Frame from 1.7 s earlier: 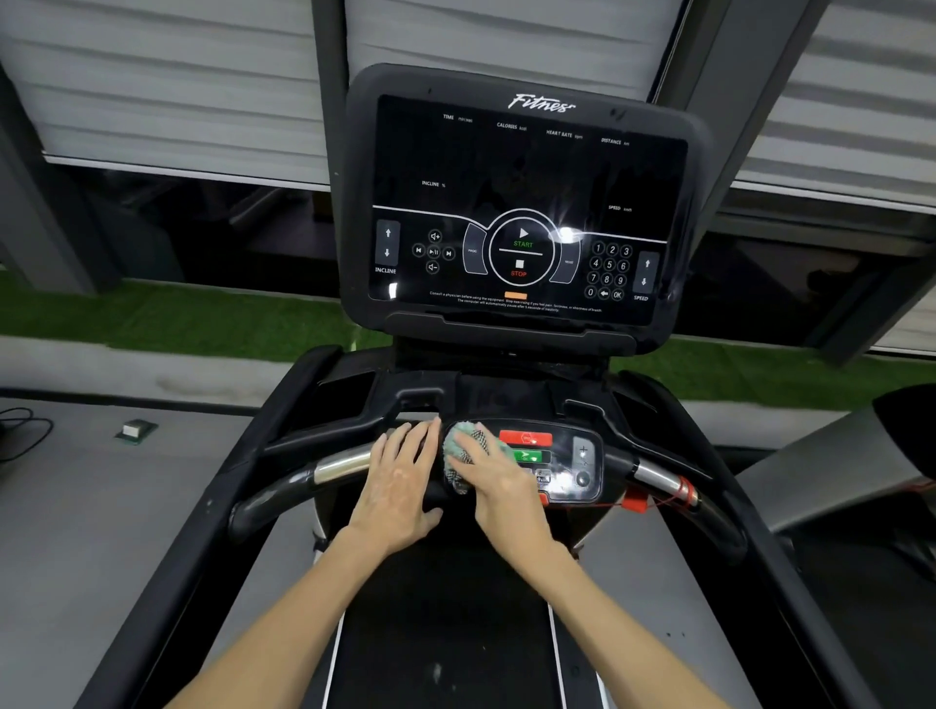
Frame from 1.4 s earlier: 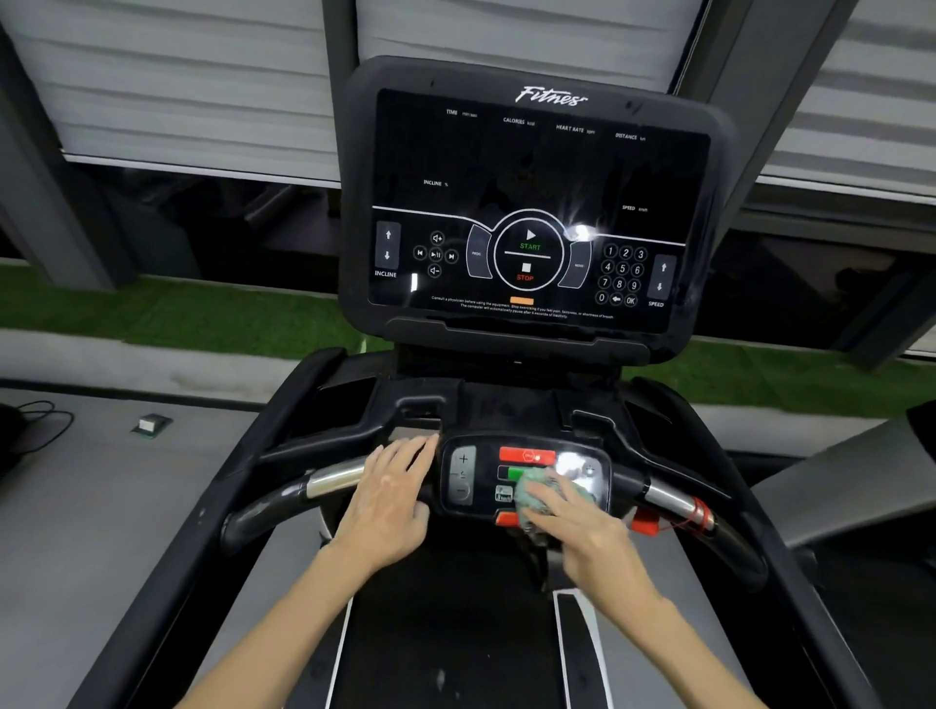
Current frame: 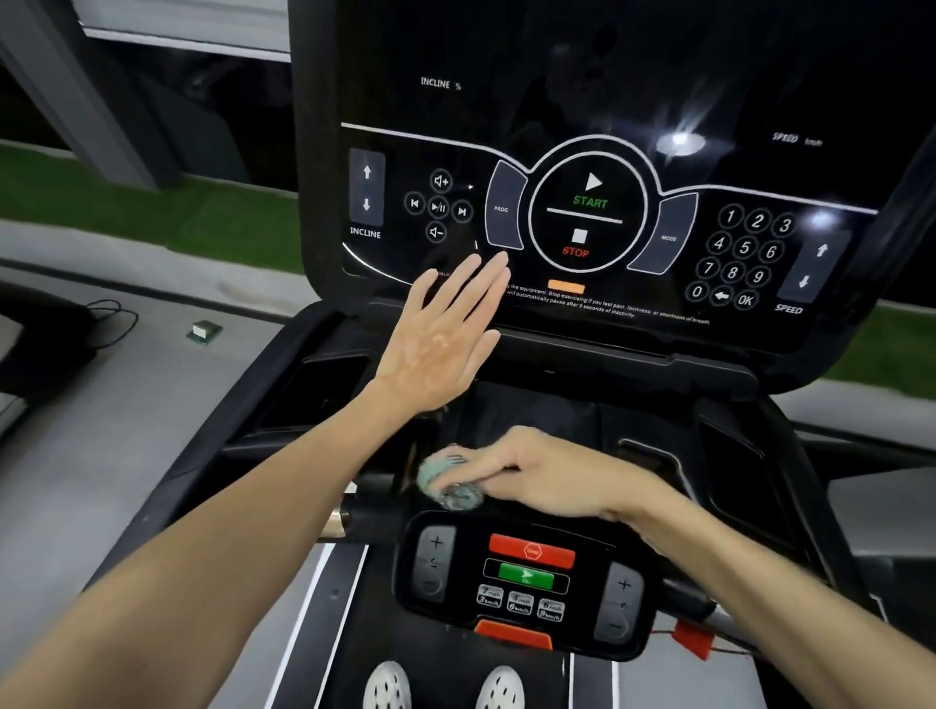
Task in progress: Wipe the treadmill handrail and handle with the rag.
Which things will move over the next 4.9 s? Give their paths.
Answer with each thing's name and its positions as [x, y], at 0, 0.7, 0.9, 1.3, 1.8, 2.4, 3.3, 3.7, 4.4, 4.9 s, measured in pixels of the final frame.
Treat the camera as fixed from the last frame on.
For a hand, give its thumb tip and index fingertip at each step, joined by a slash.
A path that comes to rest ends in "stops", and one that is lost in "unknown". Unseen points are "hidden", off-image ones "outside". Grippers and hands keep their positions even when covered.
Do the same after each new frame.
green cleaning rag: [450, 479] [510, 476] [575, 491] [473, 471] [451, 472] [536, 481] [570, 490] [596, 519] [573, 514] [587, 502]
left hand: [488, 326]/[493, 267] [487, 326]/[494, 268] [487, 325]/[494, 265] [486, 325]/[493, 267] [488, 326]/[495, 268] [488, 326]/[495, 268] [486, 329]/[489, 270] [491, 360]/[487, 298] [486, 371]/[482, 309] [484, 374]/[484, 311]
right hand: [486, 480]/[434, 484] [543, 481]/[485, 478] [597, 497]/[546, 494] [504, 480]/[447, 479] [483, 479]/[424, 480] [567, 494]/[511, 488] [603, 509]/[542, 495] [592, 549]/[558, 528] [574, 524]/[537, 477] [598, 503]/[552, 477]

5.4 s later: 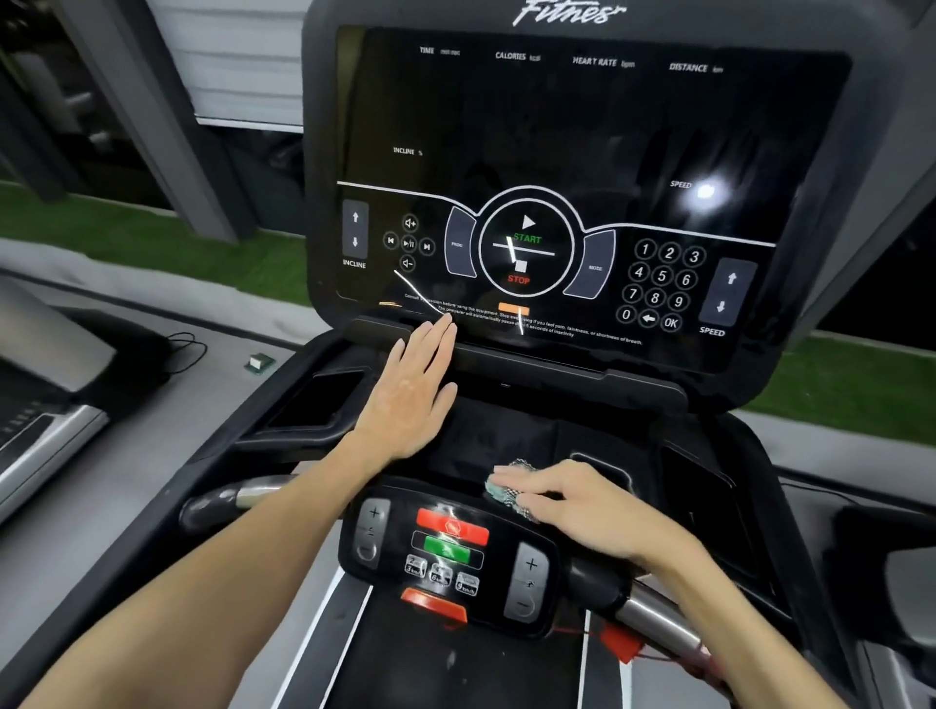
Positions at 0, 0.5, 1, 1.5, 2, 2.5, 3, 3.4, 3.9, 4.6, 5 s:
green cleaning rag: [513, 490] [488, 481] [366, 461] [356, 464] [348, 463] [337, 473] [330, 476] [339, 472] [262, 481] [217, 487] [241, 488]
left hand: [446, 384]/[447, 329] [433, 387]/[445, 336] [302, 410]/[325, 371] [192, 469]/[226, 434] [196, 483]/[231, 456] [188, 485]/[228, 452] [196, 485]/[228, 448] [196, 522]/[202, 449] [206, 524]/[185, 447] [205, 541]/[184, 448] [207, 543]/[182, 446]
right hand: [522, 498]/[484, 477] [494, 486]/[461, 467] [362, 471]/[348, 452] [322, 514]/[328, 452] [331, 503]/[323, 447] [298, 500]/[312, 465] [300, 530]/[299, 466] [324, 517]/[325, 470] [256, 526]/[252, 481] [205, 549]/[199, 503] [240, 554]/[225, 504]

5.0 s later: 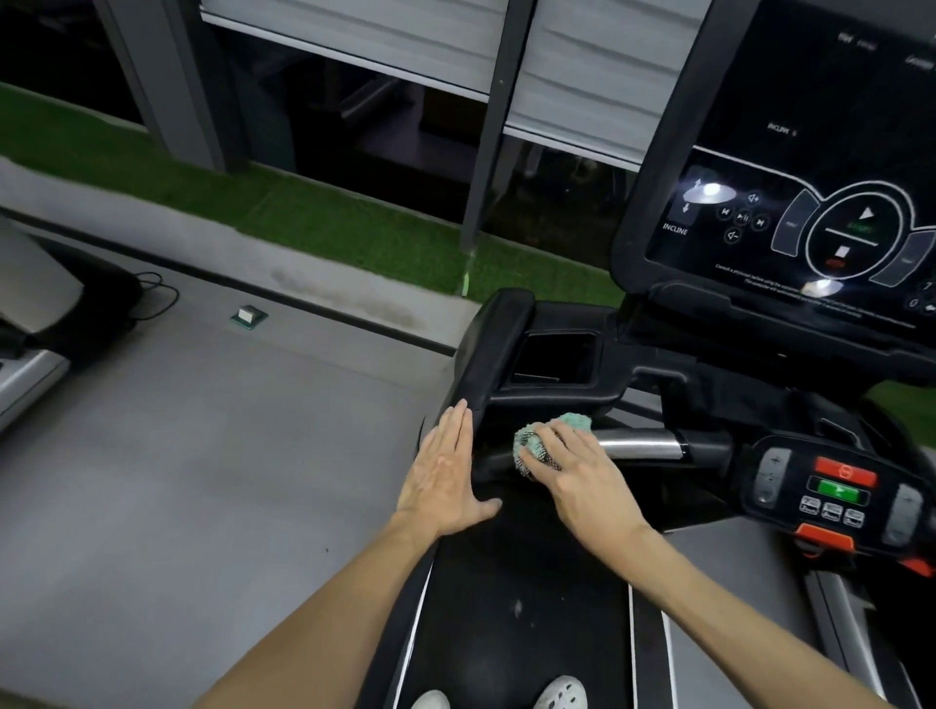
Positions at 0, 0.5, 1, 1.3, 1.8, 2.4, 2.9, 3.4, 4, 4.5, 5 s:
green cleaning rag: [547, 441] [606, 447] [545, 445] [491, 455] [533, 435] [514, 446] [516, 448] [519, 450] [505, 443] [500, 431] [484, 450]
right hand: [562, 504]/[532, 456] [644, 492]/[596, 464] [584, 501]/[542, 465] [515, 490]/[486, 456] [525, 481]/[517, 442] [529, 514]/[499, 464] [532, 521]/[500, 472] [543, 516]/[520, 485] [506, 431]/[496, 411] [511, 478]/[496, 432] [510, 510]/[478, 442]

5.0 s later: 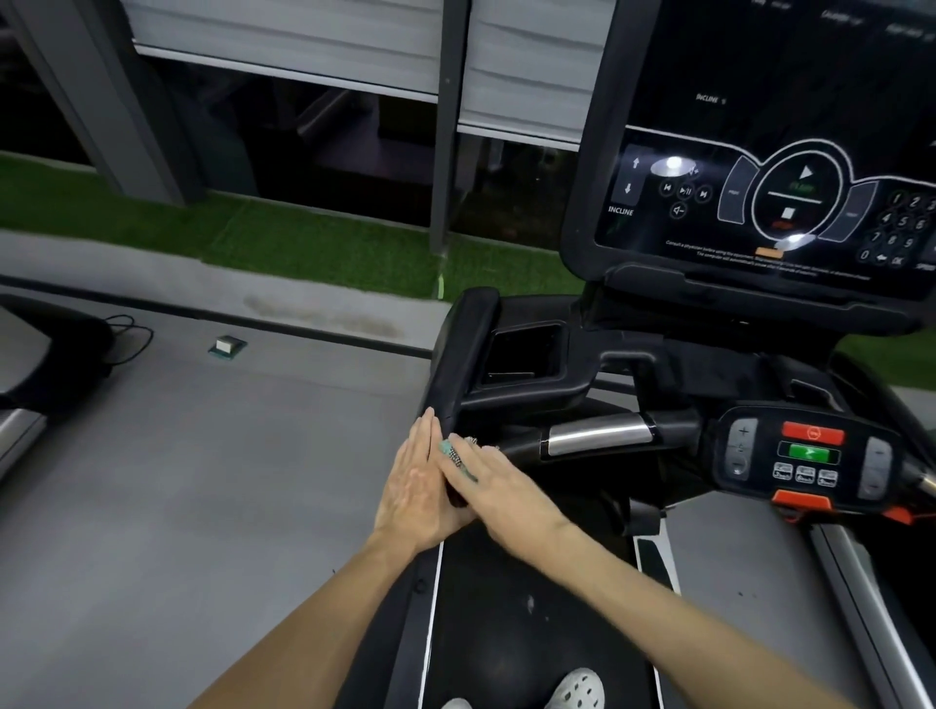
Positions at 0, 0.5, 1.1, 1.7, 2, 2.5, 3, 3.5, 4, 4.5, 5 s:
green cleaning rag: [458, 458] [610, 428] [561, 422] [654, 402] [518, 426] [477, 455] [606, 429] [641, 391] [755, 253] [876, 169] outside
left hand: [489, 494]/[442, 412] [490, 498]/[435, 410] [485, 483]/[436, 409] [487, 479]/[436, 410] [489, 482]/[437, 410] [492, 497]/[433, 410] [490, 494]/[437, 410] [605, 429]/[577, 362] [740, 260]/[750, 243] [869, 127]/[852, 103] outside/[902, 135]
right hand: [491, 515]/[450, 450] [636, 457]/[619, 424] [606, 473]/[576, 422] [679, 471]/[662, 408] [524, 484]/[524, 425] [495, 514]/[467, 470] [665, 474]/[624, 434] [668, 412]/[644, 382] [774, 286]/[784, 231] outside/[933, 124] outside/[909, 256]

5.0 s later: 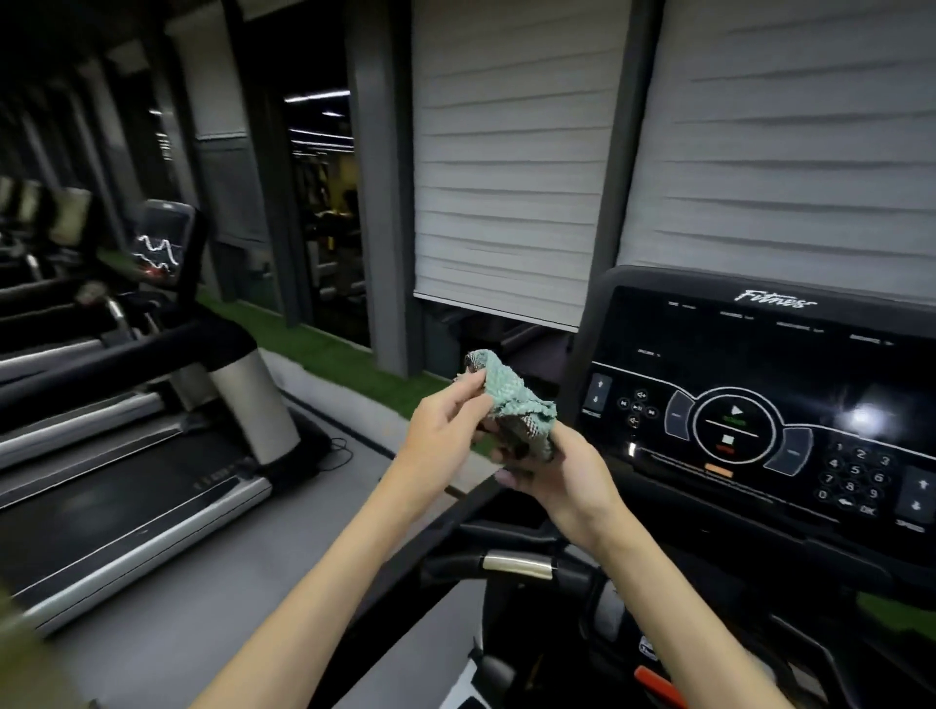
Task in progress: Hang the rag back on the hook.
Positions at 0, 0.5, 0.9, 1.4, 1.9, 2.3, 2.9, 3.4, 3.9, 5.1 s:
green cleaning rag: [512, 403] outside hidden hidden hidden hidden hidden hidden hidden hidden
left hand: [483, 396]/[495, 370] outside unknown
right hand: [532, 414]/[492, 410] outside unknown

